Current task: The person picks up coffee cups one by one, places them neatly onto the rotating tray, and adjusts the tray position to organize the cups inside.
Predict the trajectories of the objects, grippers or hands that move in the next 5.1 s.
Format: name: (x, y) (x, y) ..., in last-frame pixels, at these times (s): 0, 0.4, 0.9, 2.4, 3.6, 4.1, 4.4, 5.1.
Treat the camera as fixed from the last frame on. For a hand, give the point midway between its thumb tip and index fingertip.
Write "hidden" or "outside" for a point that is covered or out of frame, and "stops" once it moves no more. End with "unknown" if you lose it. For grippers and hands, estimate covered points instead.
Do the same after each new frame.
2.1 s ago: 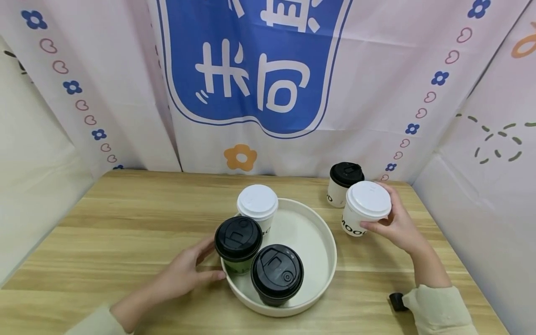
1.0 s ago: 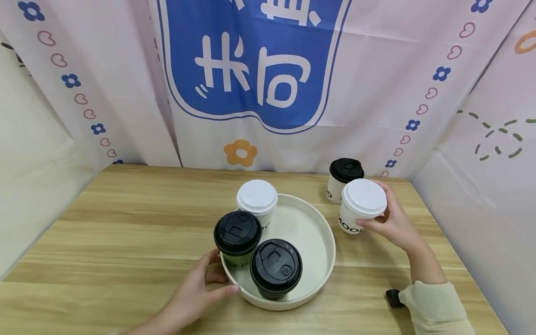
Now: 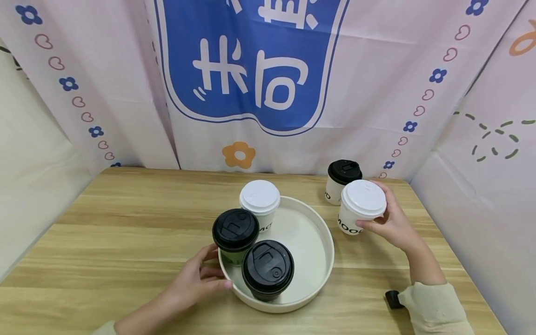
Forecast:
white cup with white lid: (360, 207) (360, 207) (358, 206) (333, 219) (313, 252) (309, 259) stops
right hand: (355, 202) (355, 202) (354, 201) (330, 215) (308, 246) (303, 254) (303, 256) (307, 255)

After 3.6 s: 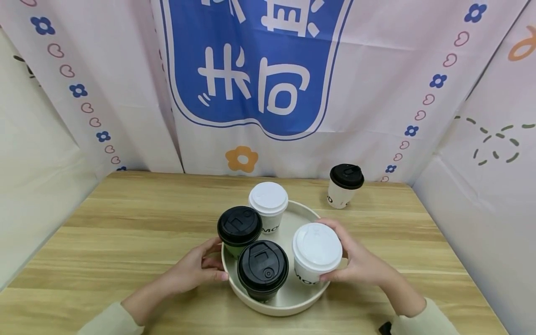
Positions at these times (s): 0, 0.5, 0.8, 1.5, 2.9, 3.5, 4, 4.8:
right hand: (310, 248) (305, 256) (306, 258) (309, 257) (368, 207) (365, 187) (351, 181) (339, 177)

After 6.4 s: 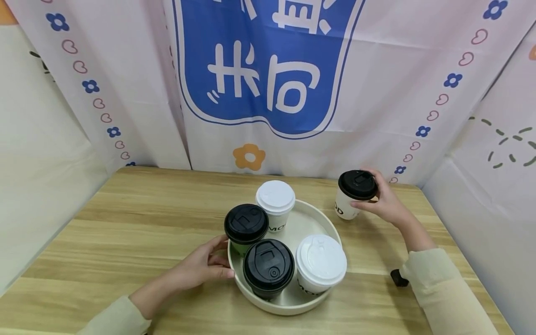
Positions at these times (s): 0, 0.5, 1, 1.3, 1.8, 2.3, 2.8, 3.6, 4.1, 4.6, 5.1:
white cup with white lid: (319, 264) (319, 264) (319, 264) (319, 266) (314, 269) (310, 271) (308, 271) (308, 271) (308, 271) (308, 271) (303, 273)
white cup with black lid: (355, 194) (363, 201) (370, 207) (373, 210) (375, 210) (375, 211) (371, 213) (366, 216) stops
white cup with white lid: (276, 207) (276, 207) (276, 207) (276, 206) (281, 206) (284, 205) (287, 205) stops
green cup with black lid: (247, 231) (247, 231) (247, 231) (248, 229) (249, 224) (251, 221) (252, 219) stops
black cup with black lid: (269, 269) (269, 269) (269, 269) (267, 268) (261, 265) (258, 262) (256, 261) (257, 260) (257, 260) (257, 260) (254, 257)
left hand: (226, 250) (226, 249) (226, 250) (226, 249) (225, 242) (225, 238) (228, 236) (224, 271) (232, 279) (235, 280) (230, 273)
right hand: (348, 185) (355, 193) (364, 199) (367, 202) (370, 203) (369, 204) (365, 206) (359, 208) stops

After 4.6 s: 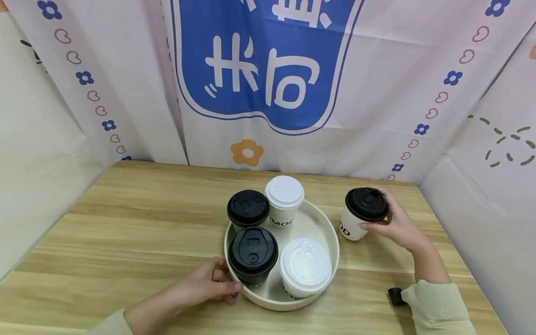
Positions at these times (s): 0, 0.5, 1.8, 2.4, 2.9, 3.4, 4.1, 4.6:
white cup with white lid: (305, 268) (300, 270) (284, 271) stops
white cup with black lid: (363, 213) (362, 213) (362, 213) (363, 212) (365, 210) (365, 210) (353, 215) (338, 224)
white cup with white lid: (284, 202) (288, 202) (299, 205) stops
green cup with black lid: (249, 216) (251, 212) (261, 204) stops
black cup with black lid: (254, 256) (250, 253) (244, 241) stops
left hand: (232, 276) (226, 269) (226, 255) stops
right hand: (357, 206) (357, 206) (356, 205) (358, 205) (360, 203) (361, 205) (350, 210) (334, 219)

